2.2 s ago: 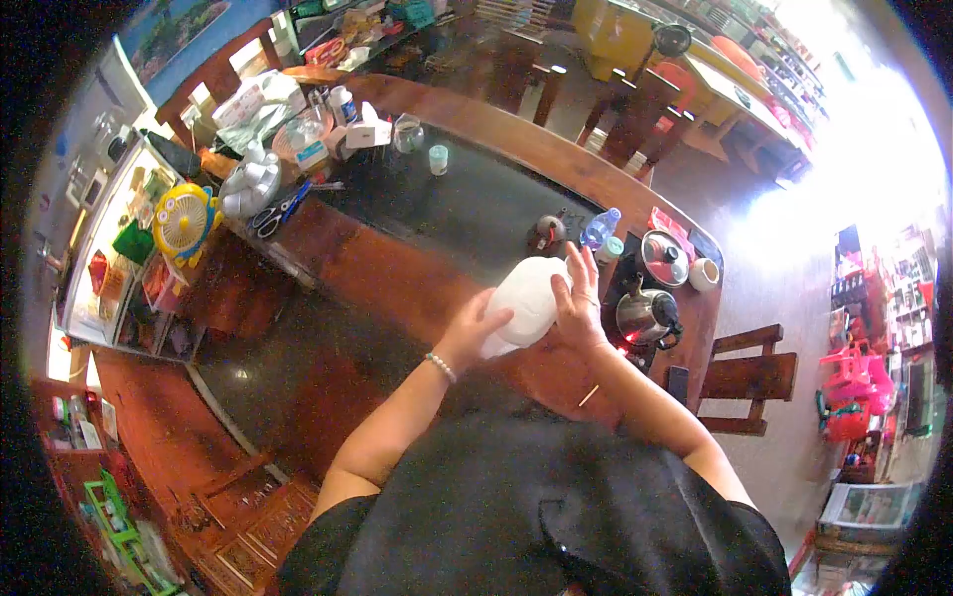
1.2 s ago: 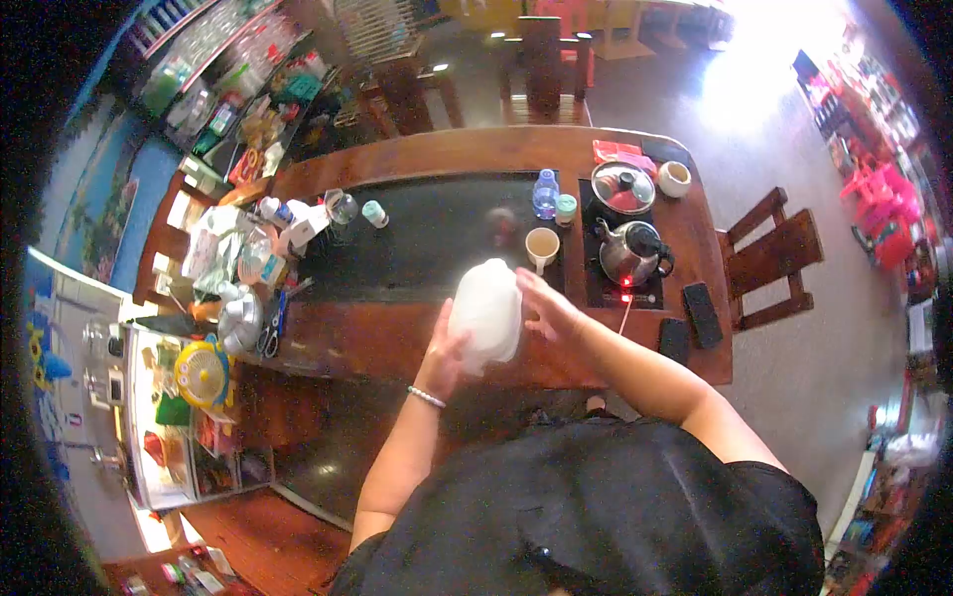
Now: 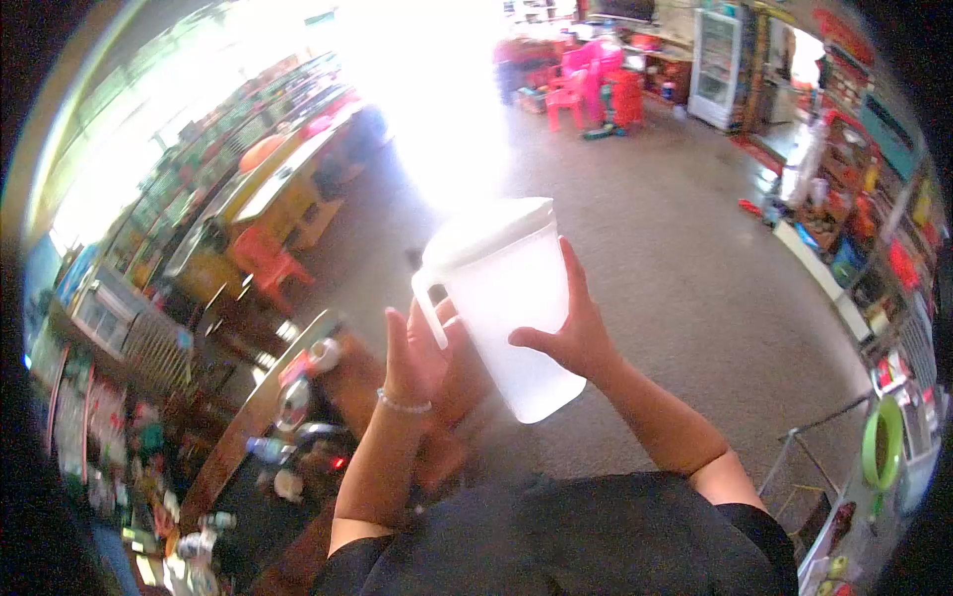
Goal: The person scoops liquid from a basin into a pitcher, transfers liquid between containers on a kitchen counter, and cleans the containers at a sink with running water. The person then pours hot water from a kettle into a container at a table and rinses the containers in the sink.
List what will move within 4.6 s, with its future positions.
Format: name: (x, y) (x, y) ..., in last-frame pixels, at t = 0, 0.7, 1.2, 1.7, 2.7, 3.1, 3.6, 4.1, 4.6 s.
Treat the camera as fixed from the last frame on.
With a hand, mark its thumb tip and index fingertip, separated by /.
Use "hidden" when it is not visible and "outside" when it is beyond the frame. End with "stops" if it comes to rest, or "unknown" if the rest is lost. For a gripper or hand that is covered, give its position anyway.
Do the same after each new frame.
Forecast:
translucent white plastic pitcher: (514, 313) (729, 158) (790, 157) (838, 162) (917, 264) (925, 274) (938, 306) (939, 321) (934, 313)
white oval pitcher lid: (485, 228) (745, 116) (802, 137) (848, 153) (919, 250) (925, 260) (935, 289) (936, 304) (931, 297)
left hand: (381, 312)/(434, 273) (728, 194)/(712, 155) (788, 189)/(780, 161) (837, 186)/(834, 172) (906, 224)/(909, 229) (931, 258)/(934, 260) (938, 286)/(938, 289) unknown
right hand: (507, 341)/(567, 245) (733, 152)/(776, 124) (795, 137)/(804, 124) (840, 155)/(848, 142) (922, 278)/(917, 275) (929, 298)/(924, 297) unknown

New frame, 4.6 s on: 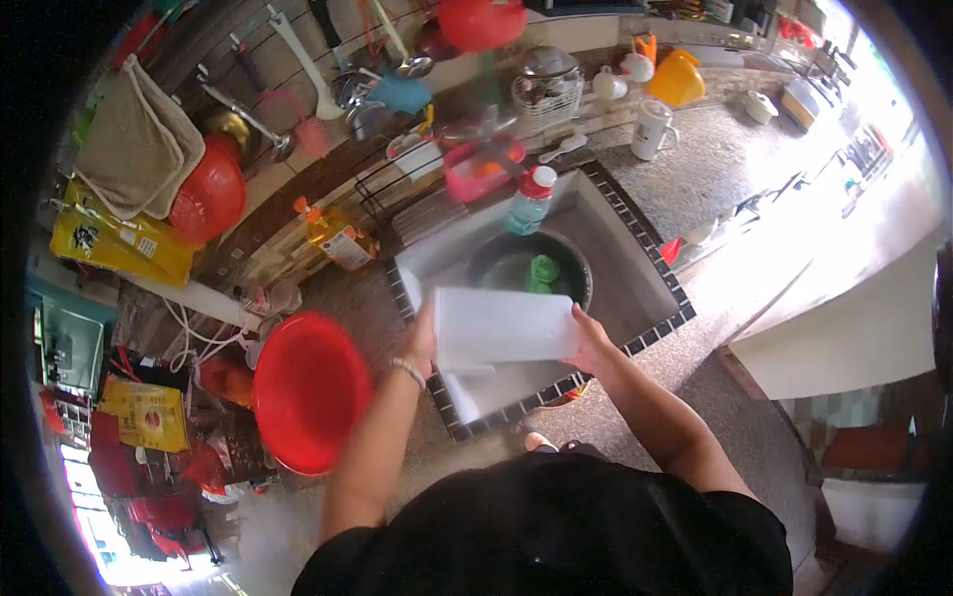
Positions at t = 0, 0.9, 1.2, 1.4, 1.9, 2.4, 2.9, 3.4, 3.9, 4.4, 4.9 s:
translucent white plastic pitcher: (505, 326) (482, 306) (517, 307) (503, 294) (510, 285) (513, 272) (541, 277) (552, 282) (563, 285) (561, 329) (516, 318)
white oval pitcher lid: (436, 328) (417, 314) (453, 321) (433, 310) (447, 304) (452, 292) (486, 286) (496, 293) (507, 293) (526, 330) (530, 273)
left hand: (436, 292)/(463, 295) (396, 295)/(414, 287) (447, 304)/(445, 292) (422, 296)/(431, 281) (438, 277)/(446, 280) (453, 291)/(445, 284) (491, 275)/(460, 263) (493, 276)/(475, 273) (497, 270)/(488, 270) (457, 282)/(488, 289) (457, 302)/(466, 306)
right hand: (580, 301)/(559, 312) (553, 273)/(524, 280) (579, 255)/(547, 265) (565, 246)/(535, 259) (575, 264)/(553, 242) (567, 224)/(549, 226) (586, 244)/(564, 262) (595, 244)/(573, 261) (605, 251)/(586, 272) (565, 287)/(548, 322) (568, 252)/(533, 220)

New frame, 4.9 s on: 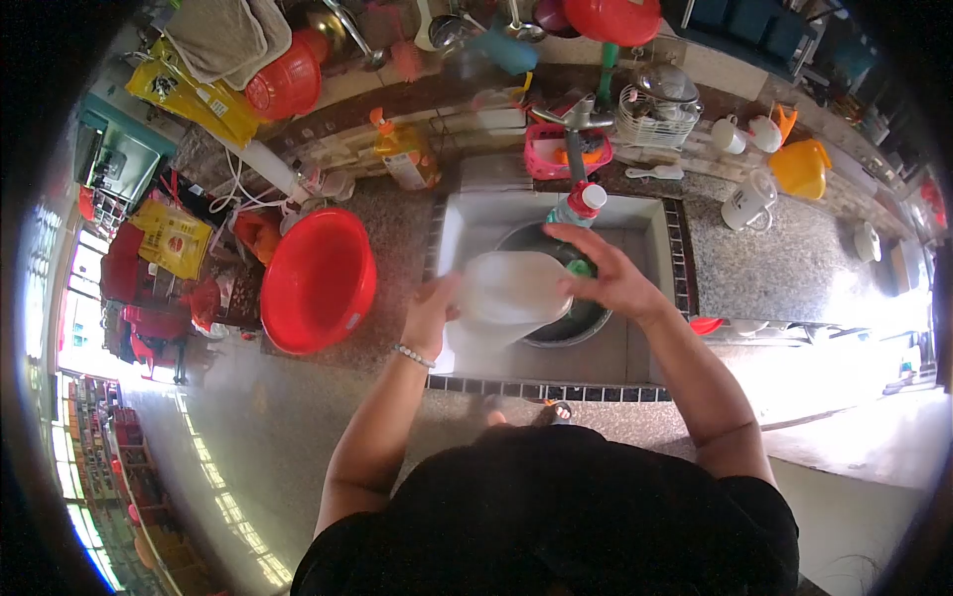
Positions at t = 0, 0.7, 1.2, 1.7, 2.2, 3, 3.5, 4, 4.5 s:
translucent white plastic pitcher: (496, 316) (462, 324) (460, 313) (469, 315) (471, 327) (497, 292) (459, 298) (469, 291) (477, 291)
white oval pitcher lid: (515, 288) (588, 290) (717, 293) (728, 281) stops
round metal mesh strainer: (669, 83) hidden hidden hidden hidden (557, 286) (539, 295) (540, 294) (549, 279)
left hand: (449, 276)/(459, 282) (411, 299)/(415, 302) (399, 308)/(408, 314) (411, 327)/(426, 334) (414, 333)/(428, 338) (473, 287)/(454, 307) (487, 280)/(463, 287) (508, 272)/(485, 280) (516, 272)/(495, 272)
right hand: (563, 287)/(552, 236) (606, 294)/(580, 272) (728, 285)/(719, 292) (706, 142)/(700, 147) (692, 89)/(692, 96) (584, 292)/(581, 298) (562, 293)/(560, 303) (560, 291)/(559, 300) (570, 273)/(573, 288)

